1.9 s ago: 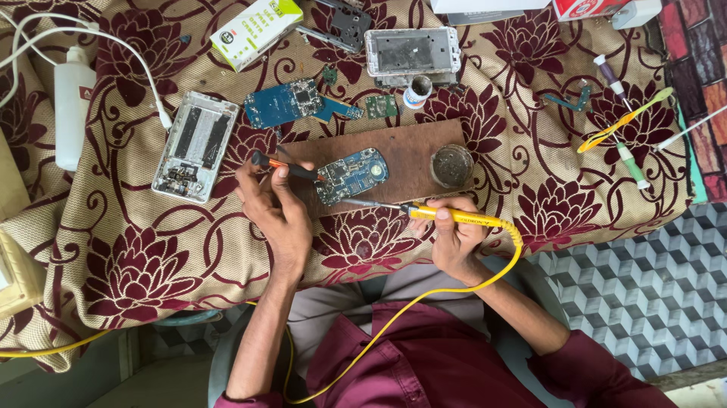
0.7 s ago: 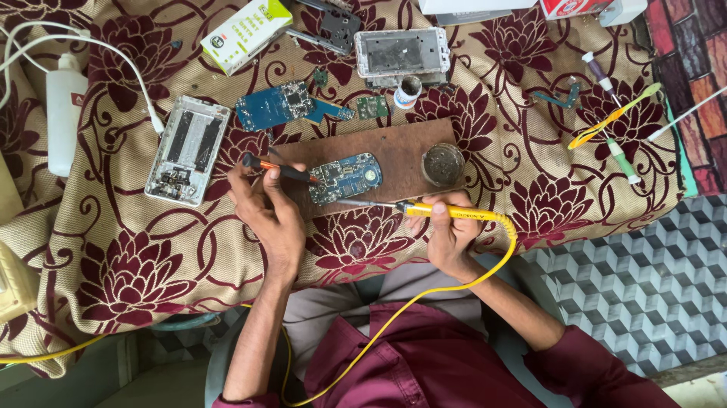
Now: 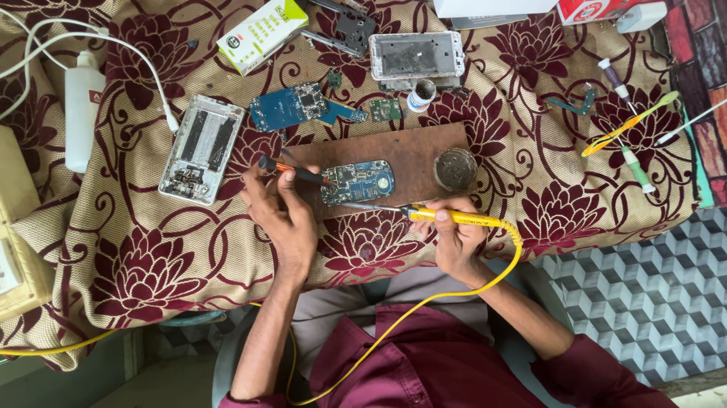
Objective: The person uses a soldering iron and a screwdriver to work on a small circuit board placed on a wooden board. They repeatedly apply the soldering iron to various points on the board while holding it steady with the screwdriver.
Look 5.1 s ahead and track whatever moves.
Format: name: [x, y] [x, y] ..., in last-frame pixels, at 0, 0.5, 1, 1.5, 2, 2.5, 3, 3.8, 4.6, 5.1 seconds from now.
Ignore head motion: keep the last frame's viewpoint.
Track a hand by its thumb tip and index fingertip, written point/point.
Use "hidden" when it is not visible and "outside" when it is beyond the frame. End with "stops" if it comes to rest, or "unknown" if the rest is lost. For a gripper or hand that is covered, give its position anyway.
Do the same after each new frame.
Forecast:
yellow soldering iron: [427, 215] [427, 215] [426, 212] [431, 218] [444, 214] [455, 204] [528, 199] [526, 183] [530, 177] [539, 172]
orange and black screwdriver: [291, 170] [289, 170] [289, 169] [287, 169] [269, 175] [288, 183] [296, 187] [286, 176] [297, 186] [280, 184]
rounded blue circuit board: [357, 182] [356, 181] [355, 185] [355, 180] [351, 179] [346, 177] [346, 180] [346, 176] [340, 181] [340, 181]
left hand: [287, 168]/[276, 157] [284, 169]/[277, 161] [287, 169]/[280, 160] [283, 168]/[273, 160] [260, 178]/[256, 174] [286, 184]/[279, 175] [291, 187]/[283, 182] [280, 179]/[275, 171] [295, 188]/[289, 185] [274, 186]/[268, 178]
right hand: [441, 213]/[433, 206] [439, 211]/[434, 208] [439, 210]/[431, 205] [444, 215]/[438, 210] [463, 209]/[452, 206] [475, 204]/[464, 198] [550, 202]/[541, 195] [542, 175]/[535, 185] [544, 168]/[538, 178] [557, 159]/[547, 172]

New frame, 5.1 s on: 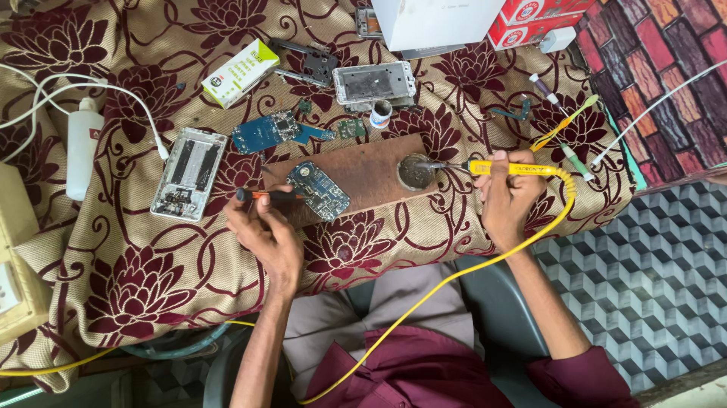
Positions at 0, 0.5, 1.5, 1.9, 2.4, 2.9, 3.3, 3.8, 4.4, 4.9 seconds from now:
yellow soldering iron: [486, 168] [489, 170] [482, 182] [481, 183] [473, 186] [458, 202] [425, 216] [421, 225] stops
orange and black screwdriver: [266, 195] [271, 190] [272, 187] [272, 186] [273, 184] [269, 188] [287, 185] [280, 199] [285, 200] [272, 203]
rounded blue circuit board: [318, 190] [321, 188] [318, 184] [318, 183] [318, 182] [316, 184] [333, 189] [335, 190] [337, 196] [336, 196]
left hand: [261, 195]/[256, 192] [268, 190]/[262, 188] [268, 187]/[265, 185] [268, 185]/[265, 184] [269, 185]/[263, 182] [267, 190]/[262, 188] [283, 189]/[273, 177] [280, 202]/[273, 198] [280, 203]/[278, 199] [266, 209]/[266, 210]
right hand: [497, 155]/[493, 168] [501, 157]/[496, 169] [496, 170]/[490, 180] [496, 172]/[489, 179] [484, 177]/[482, 181] [475, 204]/[468, 190] [432, 225]/[432, 210] [427, 231]/[428, 218] [435, 230]/[430, 215] [437, 237]/[430, 220]

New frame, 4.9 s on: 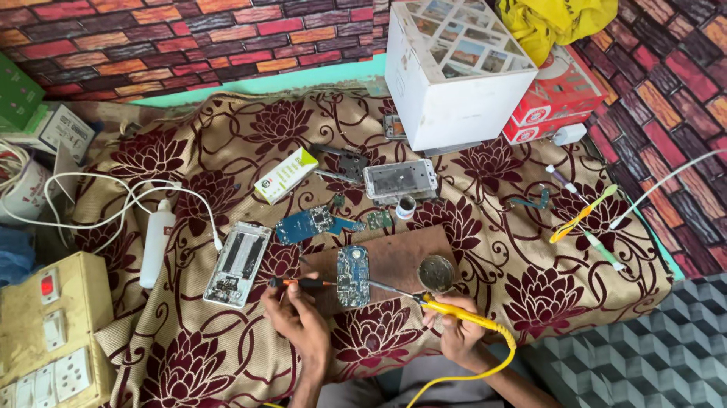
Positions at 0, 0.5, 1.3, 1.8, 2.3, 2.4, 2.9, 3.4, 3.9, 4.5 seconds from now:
yellow soldering iron: [438, 306] [438, 304] [437, 302] [435, 301] [449, 302] [447, 305] [451, 307] [443, 314] [435, 308] [421, 295]
left hand: [290, 288]/[290, 288] [299, 279]/[294, 278] [298, 283]/[286, 274] [303, 279]/[296, 269] [301, 287]/[293, 273] [297, 290]/[288, 280] [301, 295]/[286, 279] [300, 290]/[288, 279] [305, 298]/[297, 277] [307, 285]/[301, 275]
right hand: [448, 318]/[442, 299] [448, 308]/[441, 298] [449, 309]/[441, 292] [445, 312]/[439, 295] [464, 301]/[454, 297] [463, 304]/[454, 300] [467, 303]/[460, 303] [457, 308]/[450, 308] [444, 298]/[441, 305] [421, 284]/[435, 303]

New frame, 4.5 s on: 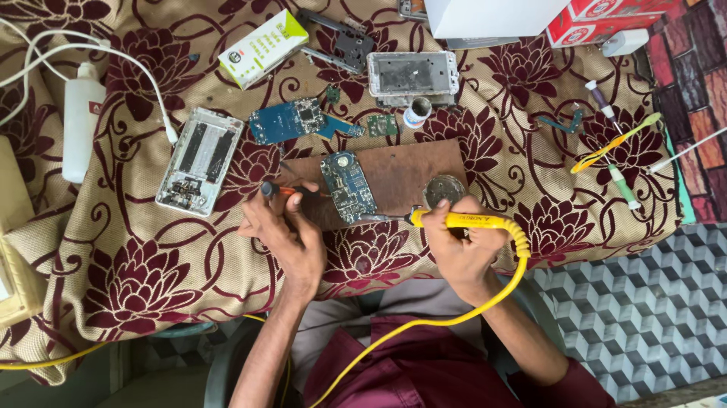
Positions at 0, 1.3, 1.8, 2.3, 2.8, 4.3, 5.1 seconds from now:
yellow soldering iron: [435, 219] [422, 198] [466, 205] [484, 212] [460, 241] [452, 234] [450, 229]
left hand: [293, 194]/[285, 182] [296, 196]/[290, 183] [294, 194]/[288, 184] [293, 197]/[287, 192] [289, 198]/[279, 192] [311, 200]/[291, 197] [314, 202]/[287, 188]
right hand: [437, 206]/[451, 230] [414, 182]/[427, 202] [479, 183]/[471, 204] [518, 209]/[486, 204] [465, 249]/[471, 236] [466, 238]/[464, 226] [463, 236]/[458, 223]

